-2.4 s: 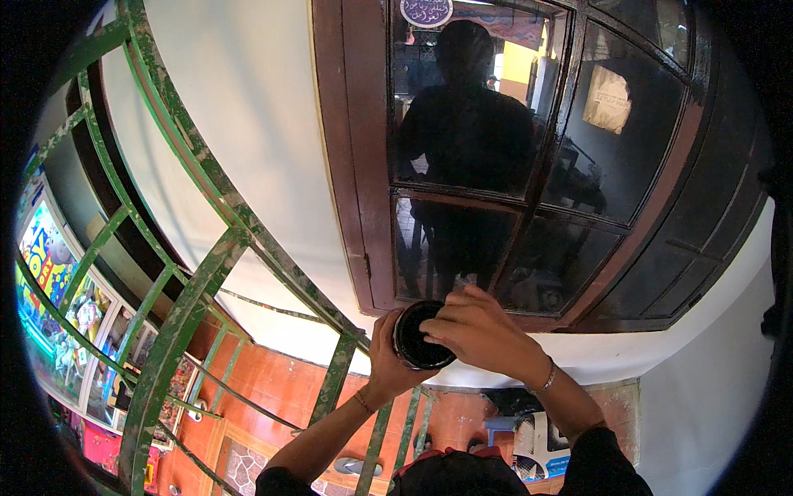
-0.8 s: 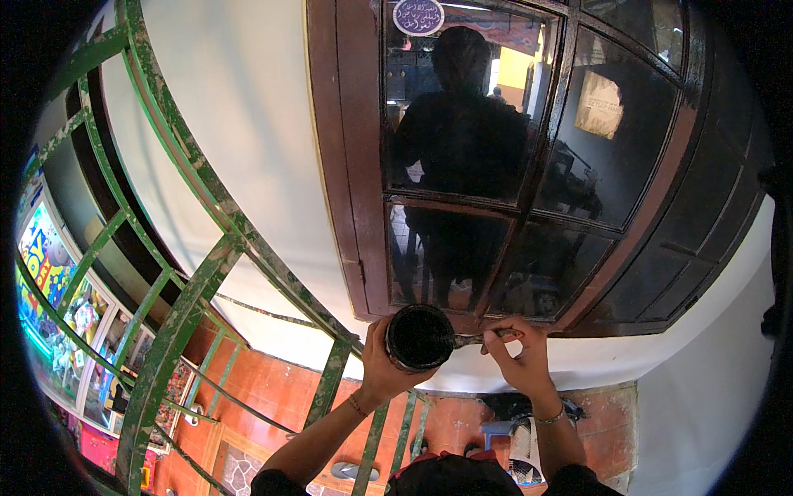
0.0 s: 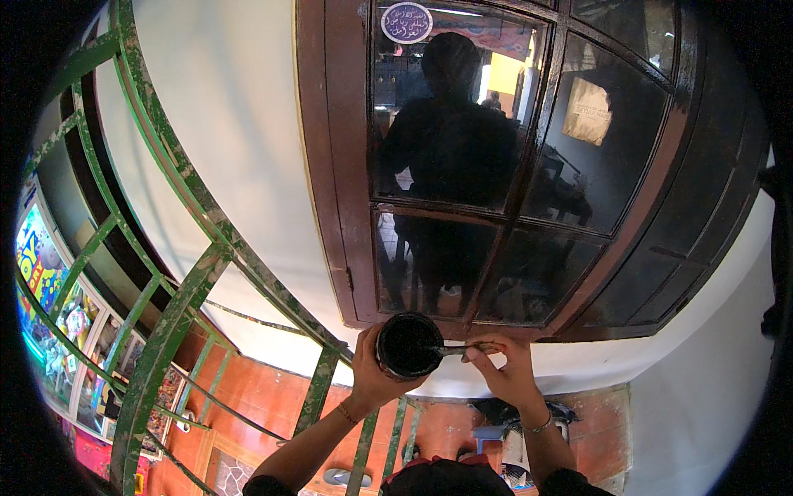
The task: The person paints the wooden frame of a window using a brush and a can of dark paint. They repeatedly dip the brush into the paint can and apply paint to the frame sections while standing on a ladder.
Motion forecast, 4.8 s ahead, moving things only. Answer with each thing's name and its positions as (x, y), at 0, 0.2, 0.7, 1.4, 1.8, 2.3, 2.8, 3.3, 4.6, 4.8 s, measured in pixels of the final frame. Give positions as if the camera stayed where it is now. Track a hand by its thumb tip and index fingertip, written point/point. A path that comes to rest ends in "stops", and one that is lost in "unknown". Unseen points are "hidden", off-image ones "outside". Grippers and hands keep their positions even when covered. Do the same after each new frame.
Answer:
paintbrush with red handle: (458, 350) (455, 350) (457, 355) (499, 326) (474, 341) (475, 342) (475, 338) (479, 335) (525, 287) (497, 330)
right hand: (468, 350)/(470, 342) (466, 358)/(468, 347) (466, 364)/(467, 352) (500, 348)/(500, 336) (476, 351)/(475, 342) (477, 355)/(476, 346) (478, 351)/(477, 341) (485, 348)/(481, 337) (520, 300)/(524, 289) (499, 335)/(499, 329)

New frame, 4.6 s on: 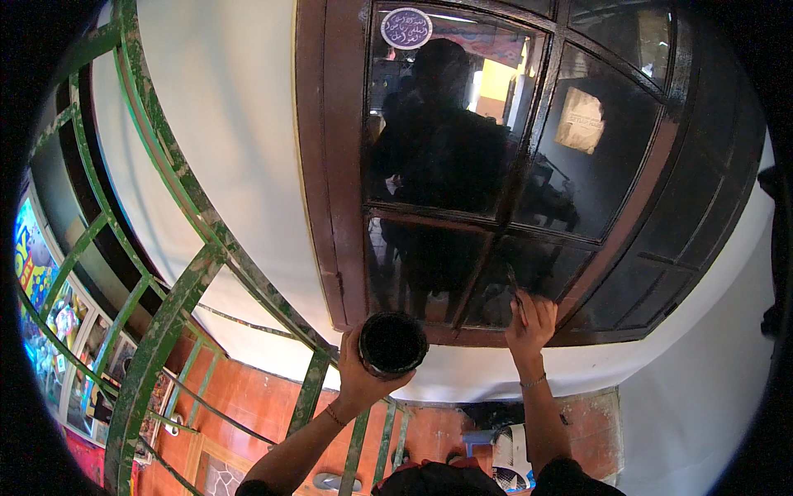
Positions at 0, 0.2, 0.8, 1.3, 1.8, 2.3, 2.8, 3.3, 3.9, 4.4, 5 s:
paintbrush with red handle: (515, 293) (487, 334) (484, 314) (521, 269) (480, 327) (404, 341) (431, 325) (438, 332) (449, 328) (439, 333) (429, 328)
right hand: (511, 305)/(514, 295) (489, 339)/(489, 334) (485, 323)/(486, 314) (517, 274)/(522, 262) (478, 335)/(486, 323) (400, 351)/(402, 340) (431, 330)/(437, 319) (457, 326)/(459, 320) (476, 322)/(472, 324) (470, 331)/(466, 326) (453, 339)/(454, 334)

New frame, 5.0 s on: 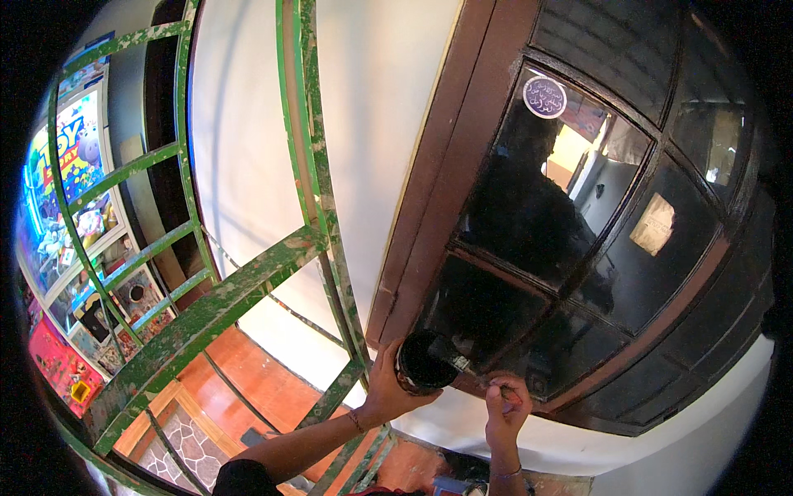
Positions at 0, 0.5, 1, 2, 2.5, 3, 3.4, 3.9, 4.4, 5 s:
paintbrush with red handle: (472, 371) (483, 292) (482, 289) (489, 295) (497, 298) (468, 287) (484, 294) (481, 293) (468, 286) (482, 289)
right hand: (491, 387)/(492, 382) (487, 310)/(493, 303) (483, 305)/(488, 297) (483, 310)/(489, 302) (493, 312)/(499, 305) (458, 294)/(476, 288) (475, 297)/(489, 295) (475, 298)/(486, 298) (467, 292)/(476, 291) (477, 292)/(487, 292)

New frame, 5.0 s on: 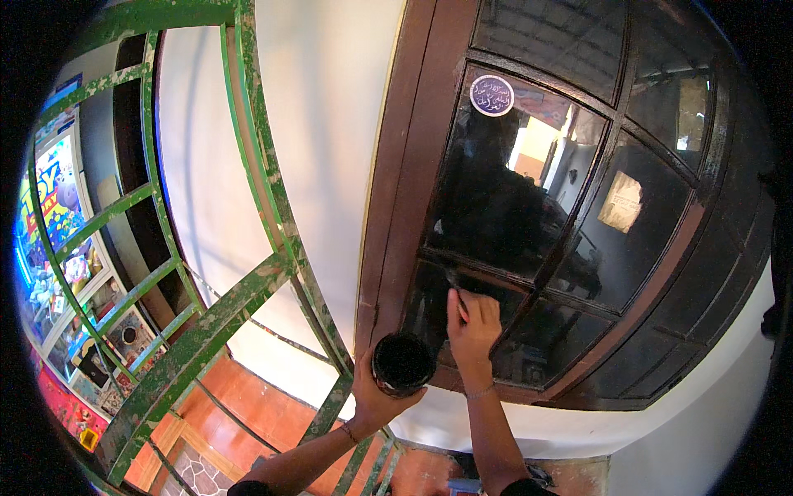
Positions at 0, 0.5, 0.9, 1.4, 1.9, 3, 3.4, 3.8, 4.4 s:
paintbrush with red handle: (456, 291) (484, 301) (491, 303) (517, 314) (530, 325) (529, 325) (497, 324) (484, 321) (499, 319)
right hand: (452, 295)/(461, 293) (480, 306)/(487, 307) (486, 308)/(495, 309) (511, 313)/(519, 316) (524, 321)/(530, 325) (513, 328)/(521, 328) (485, 327)/(493, 328) (474, 324)/(482, 322) (492, 324)/(500, 325)

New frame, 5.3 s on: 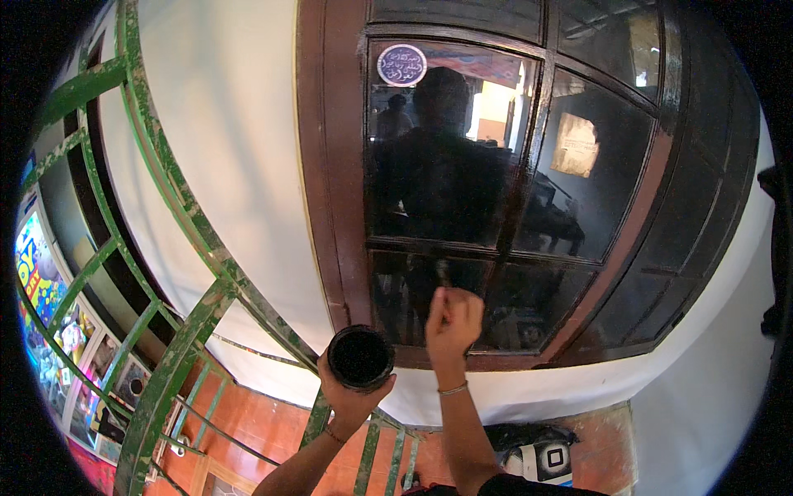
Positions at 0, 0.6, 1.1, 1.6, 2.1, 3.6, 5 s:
can of dark paint: (361, 358) (366, 353) (376, 357) (397, 368) (413, 382) (411, 380) (403, 373)
paintbrush with red handle: (444, 285) (433, 290) (448, 288) (461, 338) (418, 369) (447, 355) (436, 377)
left hand: (391, 378)/(336, 345) (395, 373)/(340, 341) (401, 377)/(349, 341) (413, 387)/(369, 348) (425, 405)/(381, 357) (422, 406)/(379, 354) (418, 396)/(378, 353)
right hand: (437, 292)/(443, 293) (430, 299)/(438, 299) (441, 294)/(449, 293) (471, 336)/(483, 326) (415, 377)/(413, 364) (461, 348)/(469, 338) (434, 385)/(441, 366)

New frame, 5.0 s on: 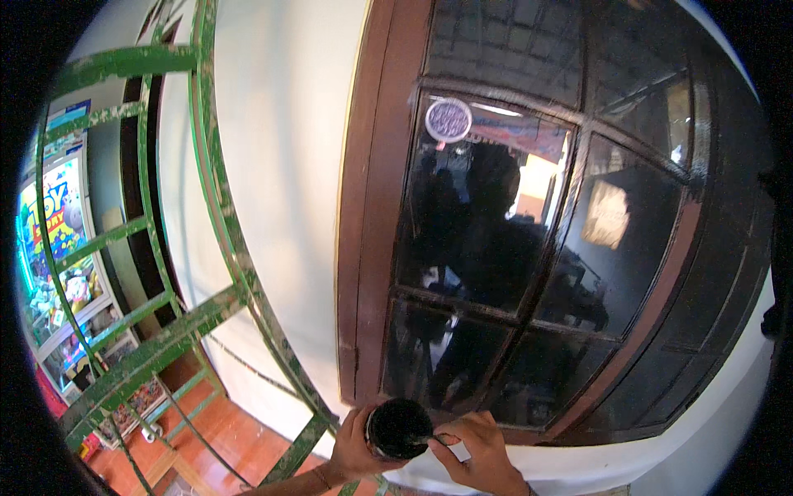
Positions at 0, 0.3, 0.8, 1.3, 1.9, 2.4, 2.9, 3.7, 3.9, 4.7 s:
can of dark paint: (399, 430) (396, 427) (396, 419) (394, 422) (399, 428) (388, 417) (394, 421) (383, 410) (378, 407) (376, 405)
paintbrush with red handle: (431, 438) (429, 442) (437, 437) (439, 440) (438, 441) (441, 414) (423, 432) (460, 409) (445, 364) (410, 336)
left hand: (409, 456)/(378, 405) (409, 451)/(376, 405) (406, 452)/(370, 401) (406, 453)/(372, 402) (409, 455)/(378, 400) (405, 443)/(365, 391) (405, 446)/(370, 397) (402, 436)/(358, 390) (399, 431)/(354, 387) (397, 429)/(349, 386)
right hand: (427, 446)/(439, 428) (431, 439)/(441, 432) (428, 437)/(439, 430) (430, 440)/(440, 433) (445, 438)/(454, 432) (475, 406)/(472, 408) (425, 438)/(432, 426) (461, 420)/(465, 407) (454, 385)/(460, 379) (413, 355)/(415, 340)

